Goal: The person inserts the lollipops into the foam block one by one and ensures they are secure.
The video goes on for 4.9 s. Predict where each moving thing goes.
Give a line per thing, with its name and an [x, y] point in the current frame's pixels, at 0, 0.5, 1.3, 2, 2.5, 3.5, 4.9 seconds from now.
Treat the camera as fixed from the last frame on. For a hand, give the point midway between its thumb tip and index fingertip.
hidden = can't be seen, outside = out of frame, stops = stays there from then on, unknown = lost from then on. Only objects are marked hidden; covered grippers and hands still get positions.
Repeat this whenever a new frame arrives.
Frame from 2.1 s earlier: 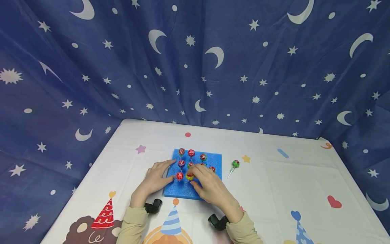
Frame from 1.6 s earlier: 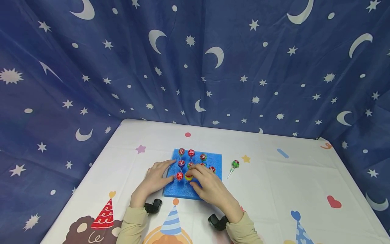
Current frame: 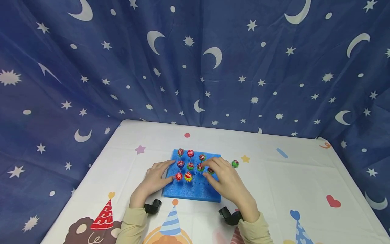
right hand: [202, 171] [214, 165] [229, 161] [233, 162] stops

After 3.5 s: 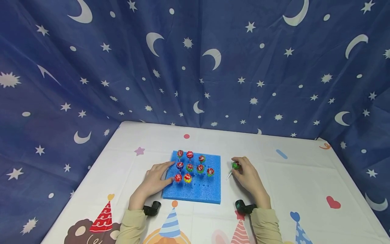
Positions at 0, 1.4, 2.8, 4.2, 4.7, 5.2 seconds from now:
green and red wrapped lollipop: [235, 166] [236, 165] [231, 167] [213, 176] stops
right hand: [231, 165] [232, 166] [229, 168] [209, 178] stops

